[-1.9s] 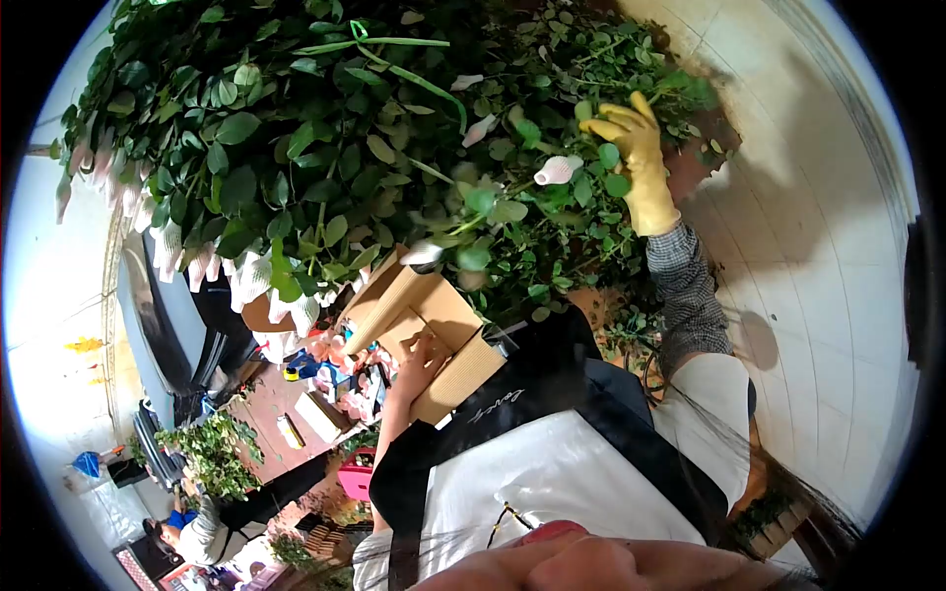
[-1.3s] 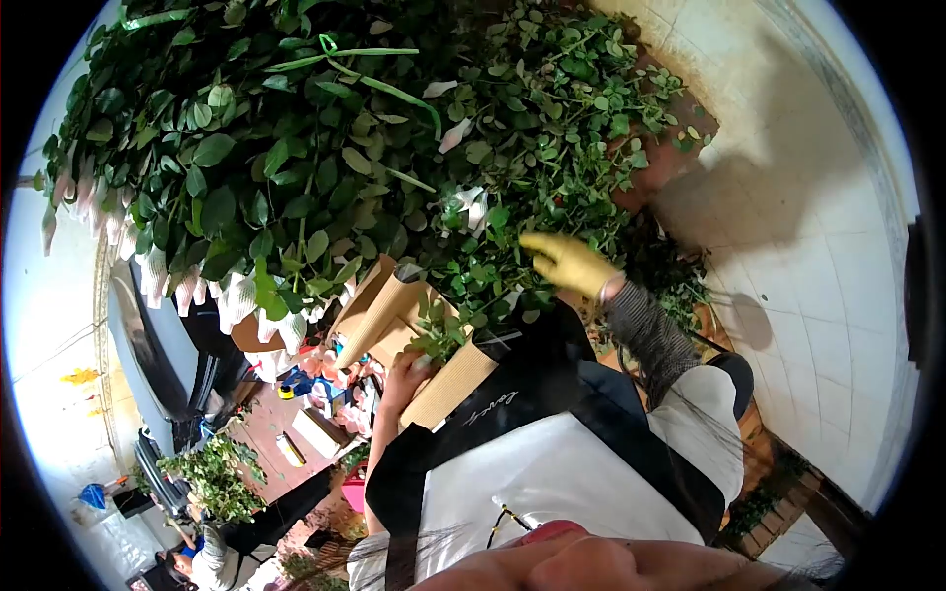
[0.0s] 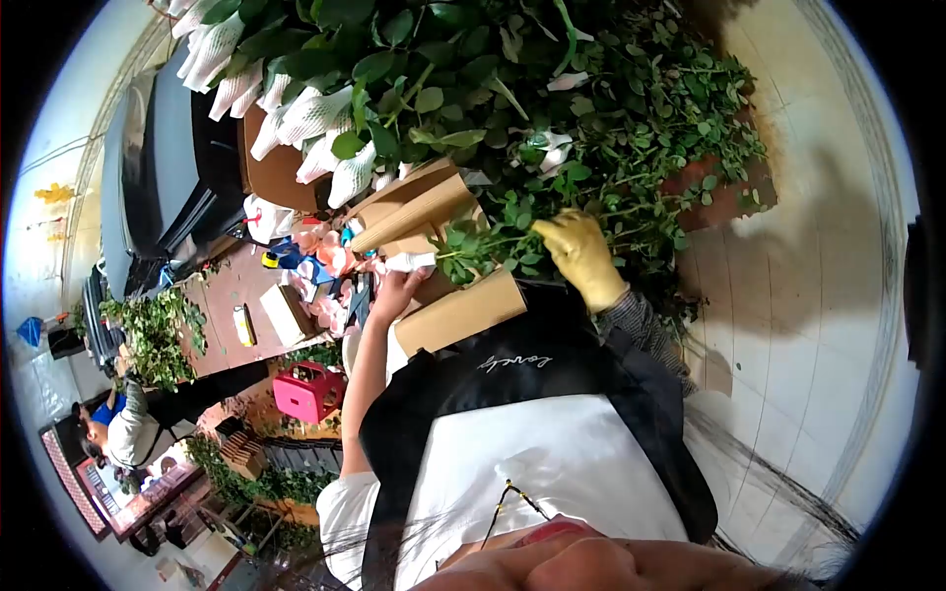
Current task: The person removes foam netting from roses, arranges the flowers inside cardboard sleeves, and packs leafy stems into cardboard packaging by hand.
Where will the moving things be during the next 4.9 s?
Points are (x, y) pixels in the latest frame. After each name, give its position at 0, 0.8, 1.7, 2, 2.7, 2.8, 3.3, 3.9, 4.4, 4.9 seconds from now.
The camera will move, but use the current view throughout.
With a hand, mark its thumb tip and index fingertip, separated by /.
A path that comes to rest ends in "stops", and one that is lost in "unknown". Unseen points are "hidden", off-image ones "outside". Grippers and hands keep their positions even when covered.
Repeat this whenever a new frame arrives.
pink rose with leafy stem: (628, 77) (628, 77) (628, 77) (646, 63) (535, 213) (532, 228) (537, 221) stops
pink rose with leafy stem: hidden hidden hidden hidden hidden hidden hidden (535, 181) (539, 209) (529, 232)
white foam net sleeve: (568, 81) (568, 81) (568, 81) (566, 69) (416, 270) (428, 249) hidden hidden hidden hidden
white foam net sleeve: hidden hidden hidden hidden hidden hidden hidden (429, 110) (401, 232) hidden
left hand: (424, 272)/(424, 264) (445, 291)/(434, 260) (442, 294)/(432, 270) (443, 294)/(434, 266) (442, 291)/(433, 265) (441, 289)/(434, 267) (437, 283)/(435, 270) (440, 280)/(427, 250) (437, 281)/(422, 250) (431, 282)/(425, 254)
right hand: (552, 236)/(545, 229) (664, 96)/(672, 82) (664, 109)/(669, 85) (662, 74)/(658, 56) (548, 211)/(536, 212) (529, 230)/(523, 232) (647, 134)/(647, 113) (572, 193)/(573, 198) (582, 221)/(576, 213) (523, 248)/(516, 236)

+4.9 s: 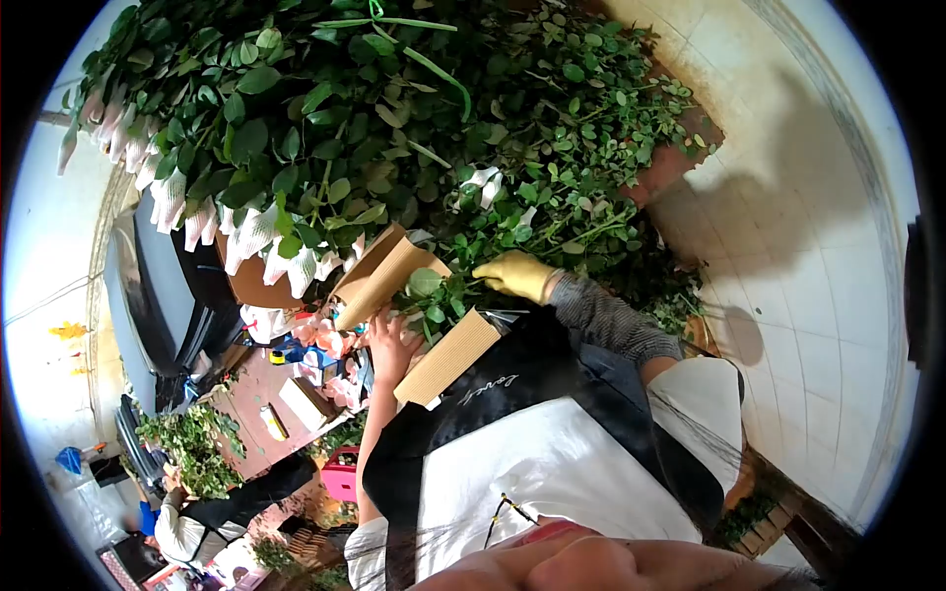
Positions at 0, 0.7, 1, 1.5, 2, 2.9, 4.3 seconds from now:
pink rose with leafy stem: (503, 266) (500, 240) (500, 240) (500, 240) (500, 240) (500, 240) (460, 251)
pink rose with leafy stem: hidden (663, 110) (520, 240) (512, 268) (475, 303) (464, 307) (464, 307)
white foam net sleeve: hidden (546, 89) (420, 349) (438, 338) (418, 347) hidden hidden
white foam net sleeve: hidden hidden hidden (410, 334) (410, 334) (360, 354) hidden
white foam net sleeve: hidden hidden hidden (385, 324) (385, 324) (385, 324) (365, 364)
left hand: (416, 338)/(402, 315) (418, 337)/(402, 316) (416, 337)/(398, 312) (416, 337)/(398, 317) (413, 351)/(409, 359) (353, 366)/(360, 365) (360, 357)/(365, 357)
right hand: (485, 282)/(475, 273) (697, 123)/(698, 113) (566, 209)/(559, 199) (510, 252)/(502, 241) (439, 329)/(436, 323) (435, 319)/(436, 312) (408, 298)/(412, 287)

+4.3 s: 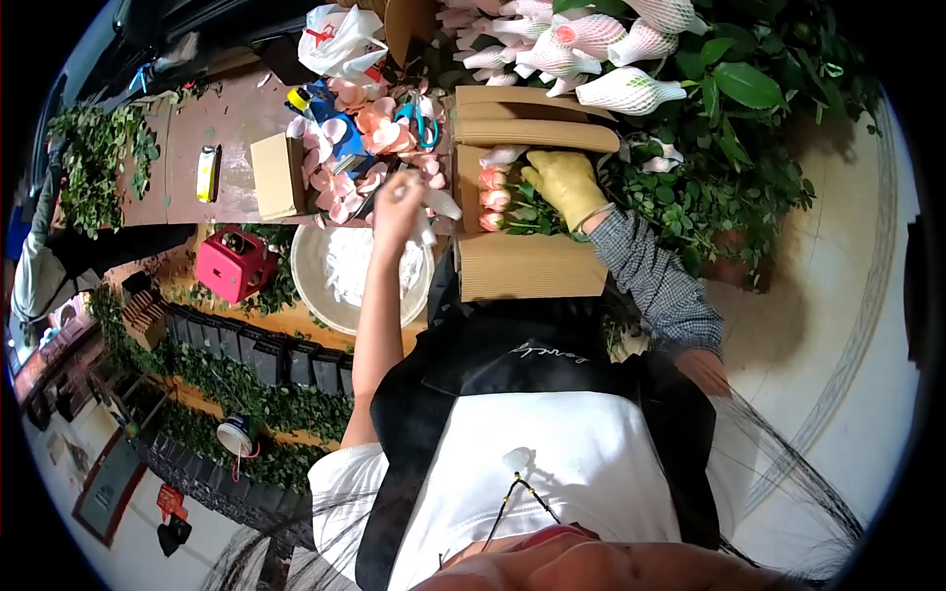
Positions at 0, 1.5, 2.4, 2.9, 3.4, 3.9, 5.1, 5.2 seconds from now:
left hand: (422, 181)/(423, 185) (450, 195)/(436, 186) (497, 209)/(493, 199) (499, 203)/(497, 198) (405, 175)/(380, 165) (455, 205)/(452, 198) (490, 219)/(488, 202) (490, 221)/(488, 206)
right hand: (525, 169)/(537, 164) (515, 183)/(528, 183) (519, 213)/(525, 209) (521, 215)/(528, 211) (522, 209)/(518, 199) (512, 225)/(521, 209) (513, 185)/(521, 172) (513, 184)/(517, 166)

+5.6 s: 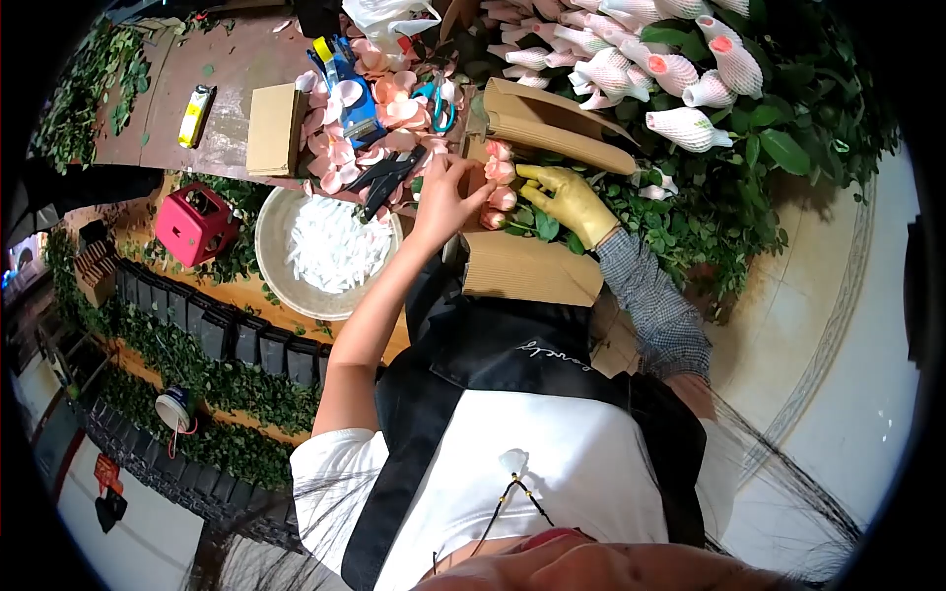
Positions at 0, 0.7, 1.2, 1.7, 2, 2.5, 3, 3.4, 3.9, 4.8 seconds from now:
pink rose with leafy stem: (562, 183) (572, 212) stops
pink rose with leafy stem: hidden hidden (707, 225) (728, 201) (771, 223) (666, 255) (592, 257) (570, 273) (591, 252) (628, 267)
white foam net sleeve: hidden hidden (663, 182) (668, 157) (723, 159) (568, 193) (472, 203) (425, 226) (284, 234) hidden
left hand: (492, 186)/(479, 168) (503, 195)/(492, 189) (505, 211)/(507, 204) (508, 211)/(512, 201) (506, 214)/(508, 197) (612, 246)/(621, 228) (481, 241)/(480, 236) (415, 255)/(410, 242) (302, 246)/(285, 245) (590, 288)/(597, 254)
right hand: (527, 193)/(521, 170) (568, 198)/(572, 171) (714, 216)/(719, 216) (732, 190)/(732, 186) (769, 227)/(768, 225) (658, 269)/(654, 271) (616, 271)/(621, 276) (594, 283)/(595, 284) (617, 274)/(621, 273) (628, 271)/(622, 266)

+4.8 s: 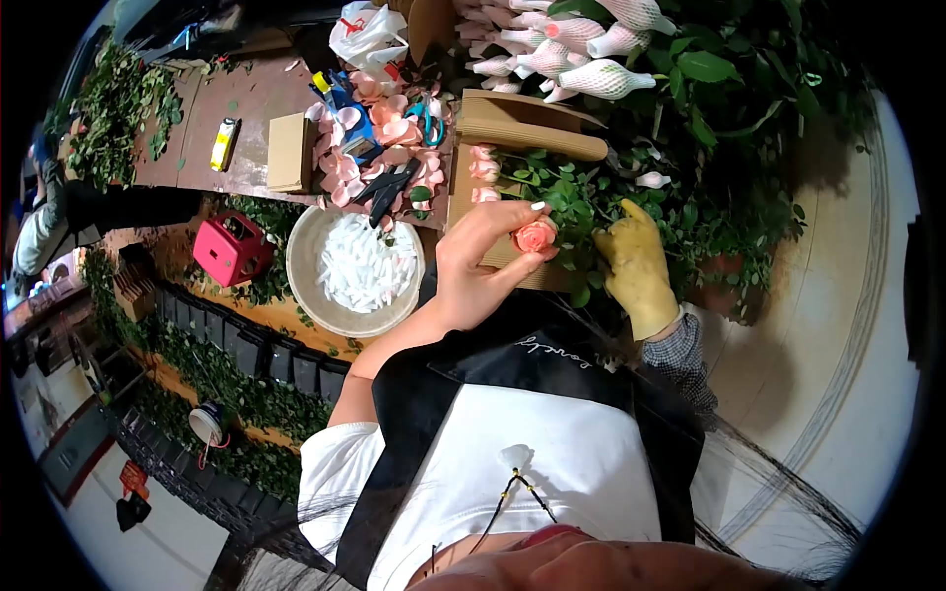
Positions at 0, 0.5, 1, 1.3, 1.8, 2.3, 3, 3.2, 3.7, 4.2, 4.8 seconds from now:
pink rose with leafy stem: (594, 236) (621, 246) (696, 358) hidden hidden hidden hidden hidden hidden hidden hidden
pink rose with leafy stem: hidden hidden hidden hidden (739, 226) (607, 274) (566, 240) (562, 243) (596, 217) (574, 231) (580, 238)
white foam net sleeve: hidden hidden hidden hidden (653, 177) (475, 269) (428, 215) (421, 215) (347, 242) hidden hidden
left hand: (540, 250)/(532, 210) (551, 257)/(511, 144) (493, 185)/(490, 167) (527, 204)/(528, 186) (508, 216)/(497, 181) (453, 268)/(460, 247) (450, 235)/(455, 218) (440, 234)/(449, 226) (369, 257)/(332, 243) (481, 225)/(485, 226) (521, 243)/(508, 174)
right hand: (606, 248)/(601, 245) (639, 264)/(643, 251) (712, 350)/(720, 350) (727, 220)/(737, 210) (759, 250)/(762, 238) (647, 278)/(637, 263) (626, 254)/(616, 242) (625, 259)/(608, 239) (667, 257)/(658, 231) (633, 259)/(628, 235) (615, 250)/(610, 231)

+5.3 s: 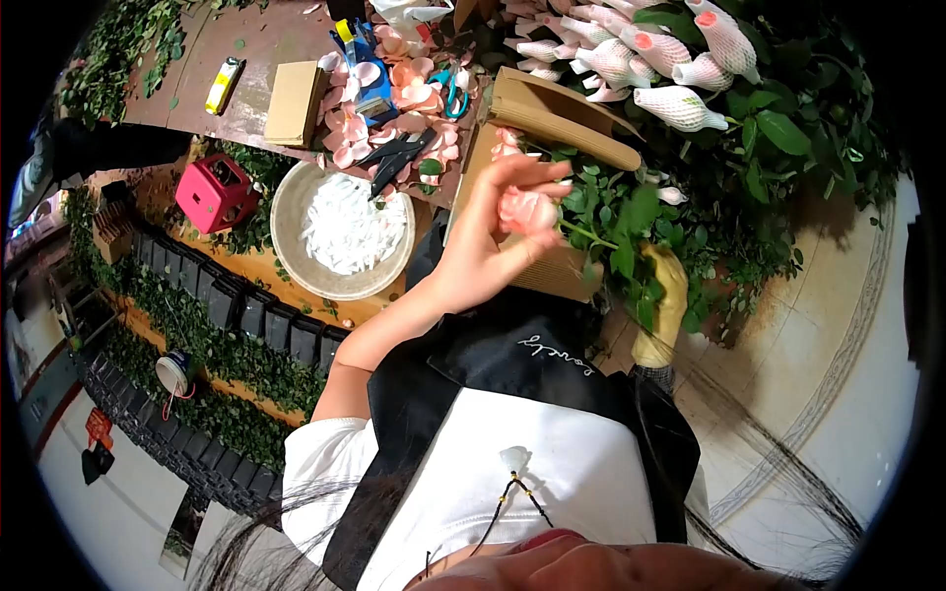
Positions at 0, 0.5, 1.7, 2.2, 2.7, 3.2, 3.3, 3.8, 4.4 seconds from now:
pink rose with leafy stem: (609, 244) (619, 258) (596, 242) (598, 247) (599, 246) (593, 241) (592, 242) (594, 232) (620, 226)
left hand: (552, 230)/(534, 154) (561, 237)/(549, 154) (535, 256)/(557, 238) (530, 234)/(533, 215) (529, 249)/(535, 229) (458, 186)/(426, 140) (479, 203)/(456, 162) (477, 195)/(469, 191) (490, 187)/(487, 162)
right hand: (644, 268)/(644, 246) (626, 253)/(636, 209) (560, 234)/(562, 203) (556, 238)/(557, 206) (560, 239)/(561, 203) (575, 234)/(558, 195) (578, 235)/(559, 193) (576, 231)/(564, 188) (623, 249)/(624, 228)

